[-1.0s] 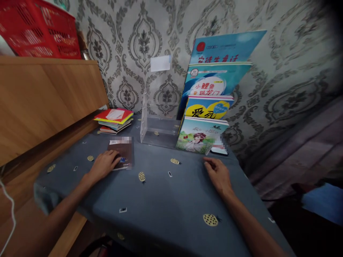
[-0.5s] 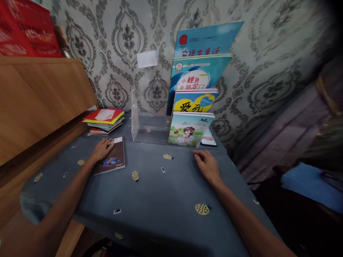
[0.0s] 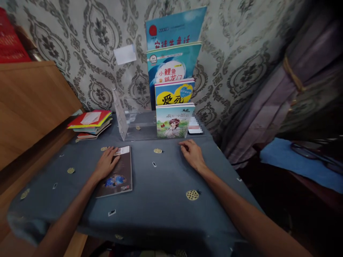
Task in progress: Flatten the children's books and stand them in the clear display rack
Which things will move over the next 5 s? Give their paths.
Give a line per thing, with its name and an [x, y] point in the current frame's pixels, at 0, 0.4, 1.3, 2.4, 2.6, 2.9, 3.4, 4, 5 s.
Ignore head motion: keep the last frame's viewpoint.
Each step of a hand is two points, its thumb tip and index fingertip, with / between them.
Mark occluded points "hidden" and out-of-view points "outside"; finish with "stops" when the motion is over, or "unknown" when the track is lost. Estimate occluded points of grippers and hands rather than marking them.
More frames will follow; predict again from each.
dark blue children's book with gold title: [116, 171] [142, 172] [171, 176] stops
left hand: [118, 156]/[117, 149] [143, 157]/[141, 149] [164, 154]/[166, 150] [164, 155]/[168, 149] [164, 155]/[167, 149] [164, 155]/[167, 149] [163, 154]/[166, 151] [162, 154]/[166, 152] [159, 157]/[165, 152]
right hand: [182, 147]/[177, 145] [174, 151]/[169, 149] [168, 158]/[164, 150] [175, 152]/[173, 147] [175, 152]/[173, 147] [175, 153]/[173, 147] [175, 153]/[173, 150] [175, 152]/[173, 150] [179, 156]/[173, 151]

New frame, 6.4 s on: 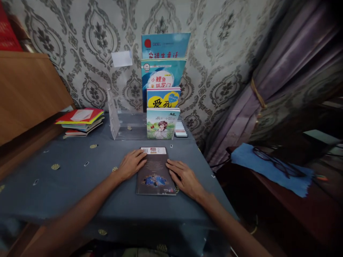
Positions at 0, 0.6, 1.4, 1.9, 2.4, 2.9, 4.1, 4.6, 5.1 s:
dark blue children's book with gold title: [154, 170] [154, 169] [154, 170] [153, 172] [152, 186] [152, 186] [149, 144] [153, 158] [151, 160]
left hand: [145, 160]/[148, 155] [145, 161]/[147, 155] [142, 170]/[145, 161] [140, 205]/[144, 183] [137, 218]/[143, 199] [135, 215]/[141, 201] [138, 144]/[139, 145] [143, 153]/[142, 145] [141, 157]/[141, 150]
right hand: [170, 171]/[163, 165] [174, 187]/[165, 180] [177, 201]/[166, 192] [177, 204]/[167, 195] [177, 224]/[168, 214] [179, 219]/[168, 209] [160, 155]/[160, 158] [162, 157]/[163, 155] [161, 161]/[162, 156]

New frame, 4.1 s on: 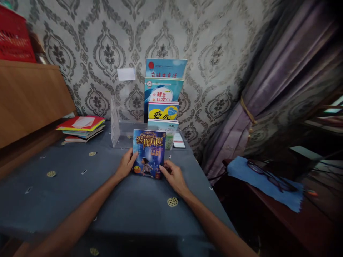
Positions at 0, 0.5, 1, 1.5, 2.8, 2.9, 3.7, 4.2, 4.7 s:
dark blue children's book with gold title: [148, 153] [152, 167] [150, 169] stops
left hand: [138, 152]/[139, 154] [142, 162]/[141, 154] [140, 166]/[140, 159] [138, 156]/[138, 155] [152, 155]/[157, 151] [153, 155]/[158, 151] [151, 160]/[160, 157] [153, 171]/[164, 170] [153, 186]/[167, 190]
right hand: [160, 165]/[159, 167] [161, 167]/[161, 165] [160, 171]/[160, 165] [162, 170]/[161, 165] [163, 157]/[157, 153] stops

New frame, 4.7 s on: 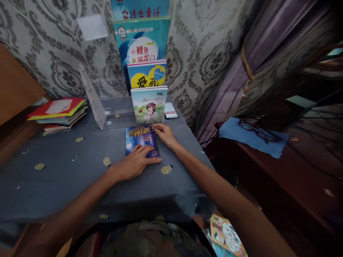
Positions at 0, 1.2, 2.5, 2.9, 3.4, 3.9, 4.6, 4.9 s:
dark blue children's book with gold title: [141, 144] [141, 145] [125, 146] [126, 146] [126, 147] [126, 147] [125, 148] [129, 146]
left hand: [147, 160]/[161, 161] [119, 158]/[131, 154] [145, 143]/[140, 140] [144, 141]/[139, 141] [143, 141]/[139, 140] [135, 147]/[134, 142] [133, 170]/[134, 150] [143, 163]/[141, 152]
right hand: [154, 130]/[151, 127] [154, 131]/[150, 128] [154, 128]/[150, 126] [154, 129]/[150, 125] [154, 128]/[149, 125] [149, 135]/[144, 132] [141, 130]/[136, 126] [144, 133]/[138, 130]

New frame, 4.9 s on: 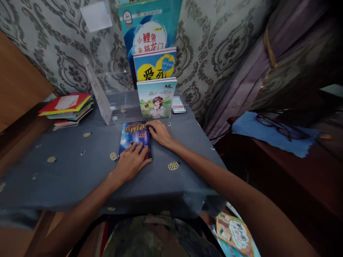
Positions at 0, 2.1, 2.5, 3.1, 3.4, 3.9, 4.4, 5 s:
dark blue children's book with gold title: [135, 141] [135, 141] [135, 142] [137, 129] [139, 126] [141, 122] [153, 98] [155, 96]
left hand: [150, 159]/[147, 148] [129, 144]/[129, 138] unknown
right hand: [150, 128]/[144, 125] [147, 145]/[145, 136] [147, 145]/[145, 136] [151, 131]/[149, 130] [155, 132]/[152, 129] [157, 128]/[153, 123] [167, 102]/[164, 98] [169, 99]/[166, 94]

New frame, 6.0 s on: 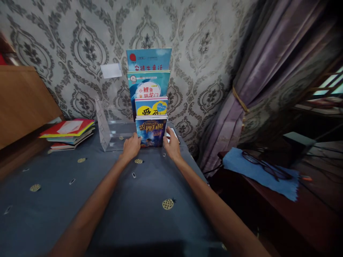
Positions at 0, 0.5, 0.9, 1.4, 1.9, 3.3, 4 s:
left hand: [140, 138]/[138, 138] [140, 138]/[139, 138] [139, 138]/[139, 138] [139, 138]/[138, 138] [136, 135]/[138, 129] [138, 135]/[139, 124] [114, 125]/[116, 119]
right hand: [164, 137]/[166, 126] [163, 139]/[163, 126] [162, 140]/[164, 126] [162, 140]/[164, 127] [162, 141]/[165, 129] [162, 141]/[164, 129] [164, 154]/[166, 144]

